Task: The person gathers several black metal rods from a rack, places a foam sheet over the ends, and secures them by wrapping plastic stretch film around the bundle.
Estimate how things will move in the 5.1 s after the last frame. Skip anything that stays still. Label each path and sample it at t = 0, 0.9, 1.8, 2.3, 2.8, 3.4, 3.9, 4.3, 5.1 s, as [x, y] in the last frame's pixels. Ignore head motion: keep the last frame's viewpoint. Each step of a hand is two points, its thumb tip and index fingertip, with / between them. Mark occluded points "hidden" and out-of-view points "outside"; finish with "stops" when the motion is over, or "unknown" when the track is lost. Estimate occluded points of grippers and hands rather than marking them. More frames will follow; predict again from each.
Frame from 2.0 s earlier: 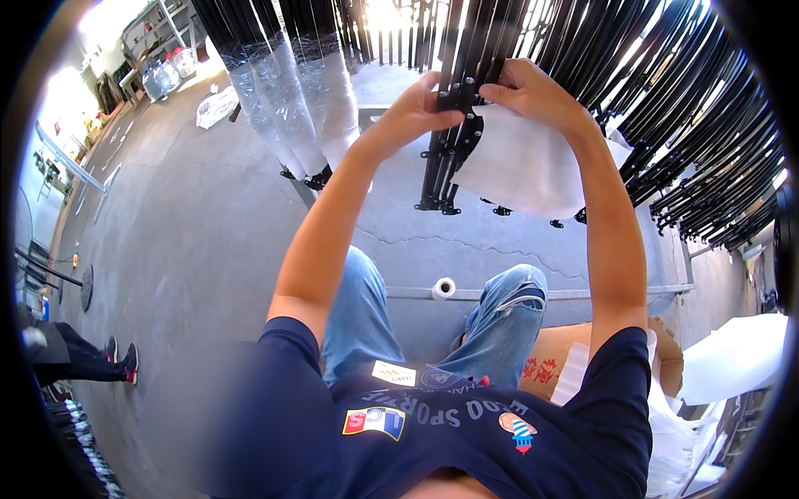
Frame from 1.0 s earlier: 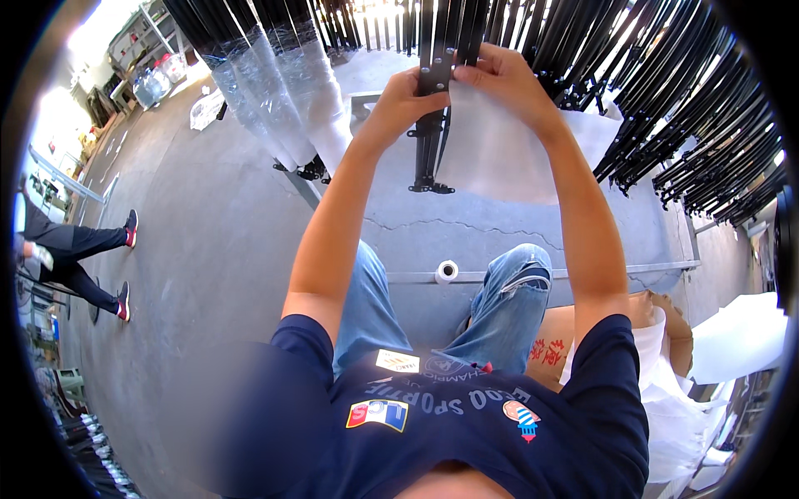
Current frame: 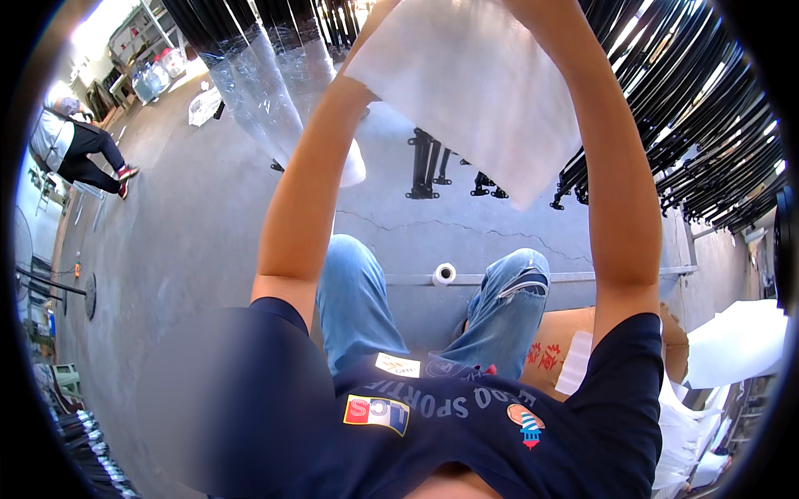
white foam sheet: [472, 90] [512, 172] [501, 134] [524, 148] [480, 91] [474, 69] [456, 65] [489, 73] [504, 78]
bundle of black metal rods: [424, 160] [463, 52] [456, 11] [464, 9] outside hidden hidden outside outside
left hand: [460, 9]/[464, 8] [442, 42]/[463, 48] [445, 40]/[439, 48] [450, 43]/[457, 35] [452, 70]/[449, 44] [447, 46]/[438, 23] [411, 45]/[401, 24] [423, 49]/[427, 37] outside
right hand: outside [498, 70]/[496, 45] [450, 33]/[469, 39] [462, 37]/[463, 37] outside outside outside outside outside

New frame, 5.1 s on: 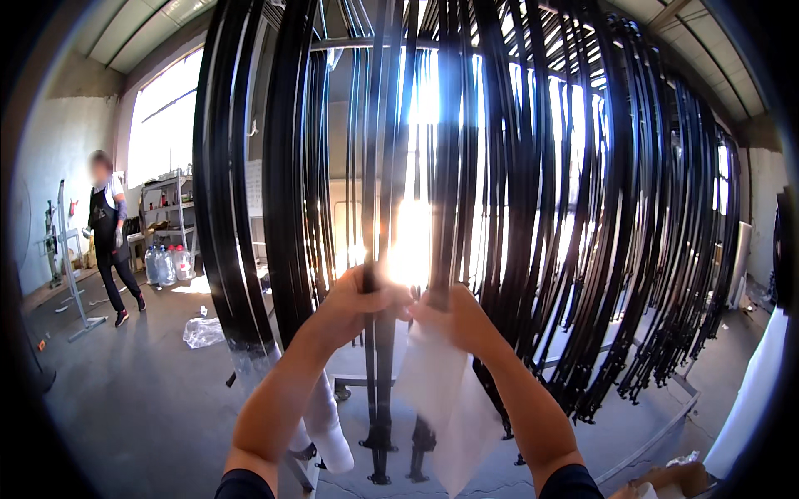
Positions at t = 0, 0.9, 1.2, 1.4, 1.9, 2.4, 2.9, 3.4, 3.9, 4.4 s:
white foam sheet: [446, 399] [557, 272] outside outside [565, 10] [514, 3] [535, 18] [506, 26] [517, 20] [563, 22]
bundle of black metal rods: [381, 237] outside outside outside outside outside outside [351, 17] [365, 24] outside
left hand: [390, 292]/[399, 276] outside outside outside outside outside outside outside outside outside
right hand: [413, 306]/[420, 319] [466, 200]/[464, 229] outside outside [400, 1]/[400, 7] [391, 1]/[391, 7] outside/[396, 1] outside/[398, 6] outside outside

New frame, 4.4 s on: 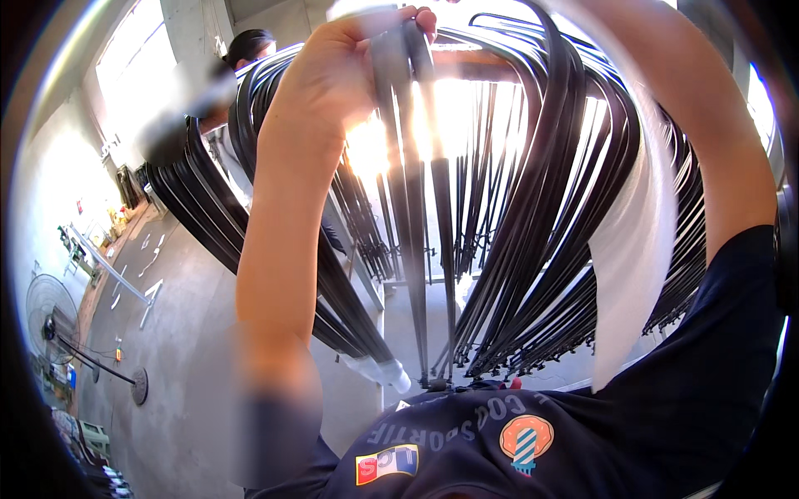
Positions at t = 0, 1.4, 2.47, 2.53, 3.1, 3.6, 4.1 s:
white foam sheet: [634, 225] [585, 167] [508, 378] [505, 378] [459, 322] [578, 220] [609, 135]
bundle of black metal rods: [418, 193] [447, 191] [427, 218] [422, 216] [401, 206] [409, 235] [394, 228]
left hand: [383, 10]/[424, 15] [444, 47]/[473, 56] [454, 239]/[456, 225] [448, 242]/[452, 229] [434, 221]/[442, 217] [416, 99]/[419, 91] [408, 120]/[424, 113]
right hand: [430, 7]/[426, 8] [437, 27]/[433, 25] [493, 240]/[495, 239] [488, 234]/[493, 244] [504, 178]/[523, 220] outside unknown

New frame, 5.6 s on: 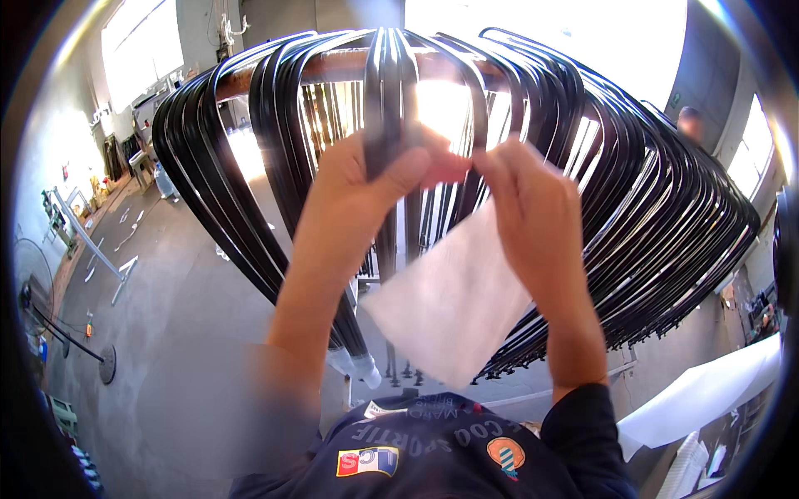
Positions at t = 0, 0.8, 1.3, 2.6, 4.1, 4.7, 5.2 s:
white foam sheet: [449, 299] [463, 385] [435, 385] [432, 483] [414, 391] [399, 379] [403, 389]
bundle of black metal rods: [395, 187] [422, 255] [412, 329] [404, 452] [404, 345] [406, 345] [408, 354]
left hand: [428, 149]/[442, 145] [456, 283]/[452, 252] [407, 332]/[407, 309] [398, 494]/[399, 481] [402, 362]/[401, 346] [402, 360]/[403, 351] [402, 360]/[404, 352]
right hand: [478, 162]/[489, 164] [468, 315]/[478, 295] [417, 346]/[419, 331] outside [421, 379]/[418, 377] [414, 370]/[415, 367] [416, 381]/[413, 379]

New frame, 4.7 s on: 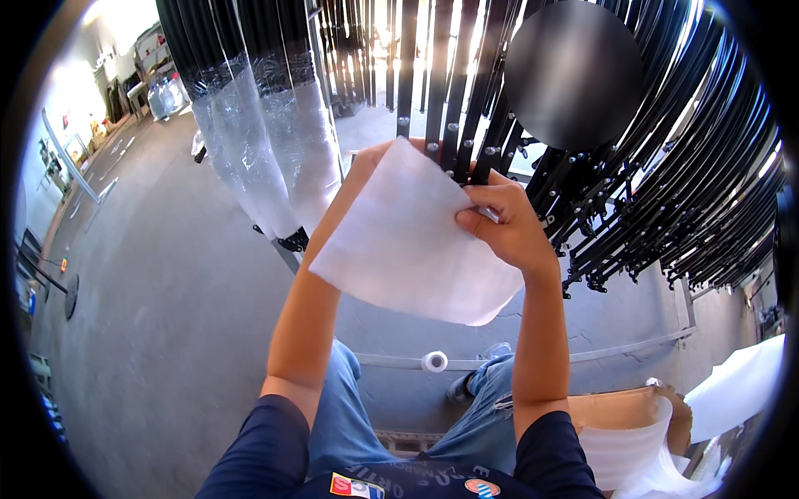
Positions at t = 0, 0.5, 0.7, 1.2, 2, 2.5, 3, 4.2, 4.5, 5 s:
white foam sheet: [412, 243] [419, 284] [419, 271] [424, 275] [411, 266] [415, 261] [429, 273] [454, 275] [452, 270] [455, 268]
bundle of black metal rods: [443, 106] [444, 151] [451, 148] [455, 145] [455, 135] [457, 128] [461, 136] [457, 163] stops
left hand: [428, 166]/[430, 149] [424, 177]/[431, 166] [433, 187]/[436, 176] [430, 184]/[435, 180] [459, 161]/[450, 154] [455, 168]/[446, 157] [424, 157]/[443, 159] [418, 209]/[421, 177] [423, 216]/[417, 186] [408, 186]/[390, 186]
right hand: [458, 217]/[460, 208] [458, 259]/[451, 250] [462, 250]/[458, 242] [475, 252]/[469, 253] [462, 252]/[461, 240] [468, 247]/[468, 240] [489, 257]/[482, 250] [459, 234]/[463, 218] [457, 227]/[460, 212] [474, 214]/[479, 206]

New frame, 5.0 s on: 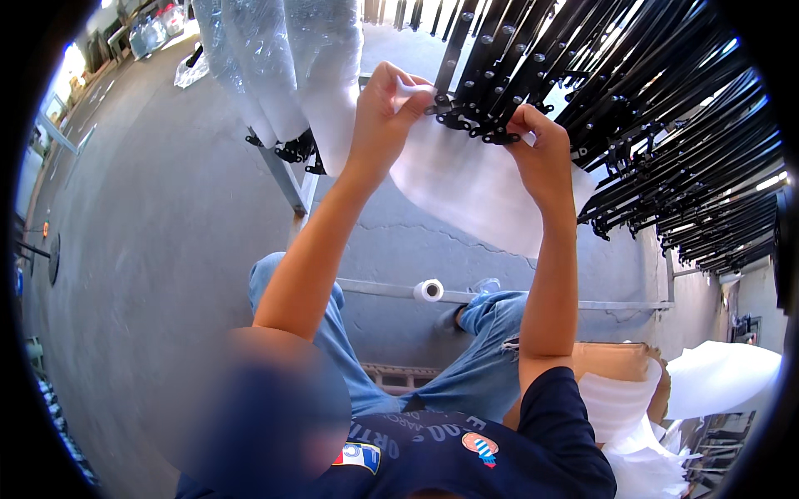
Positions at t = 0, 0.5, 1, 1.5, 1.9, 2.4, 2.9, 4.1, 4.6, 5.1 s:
white foam sheet: [474, 185] [501, 166] [504, 177] [502, 170] [490, 146] [489, 164] [525, 160] [503, 166] [494, 155] [501, 163]
bundle of black metal rods: [489, 72] [490, 49] [494, 54] [517, 27] [501, 51] [504, 66] [509, 67] [496, 14] [499, 33] [513, 33]
left hand: [434, 91]/[413, 89] [437, 57]/[417, 57] [425, 64]/[402, 61] [436, 53]/[418, 60] [418, 35]/[404, 29] [442, 68]/[452, 62] [460, 64]/[457, 66] [452, 36]/[445, 32] [463, 54]/[463, 30] [471, 63]/[486, 40]
right hand: [498, 132]/[504, 124] [514, 89]/[517, 86] [523, 120]/[529, 123] [461, 65]/[460, 67] [504, 71]/[483, 49] [527, 144]/[519, 115] [545, 87]/[544, 86] [487, 37]/[512, 30] [487, 43]/[502, 60] [500, 52]/[511, 71]

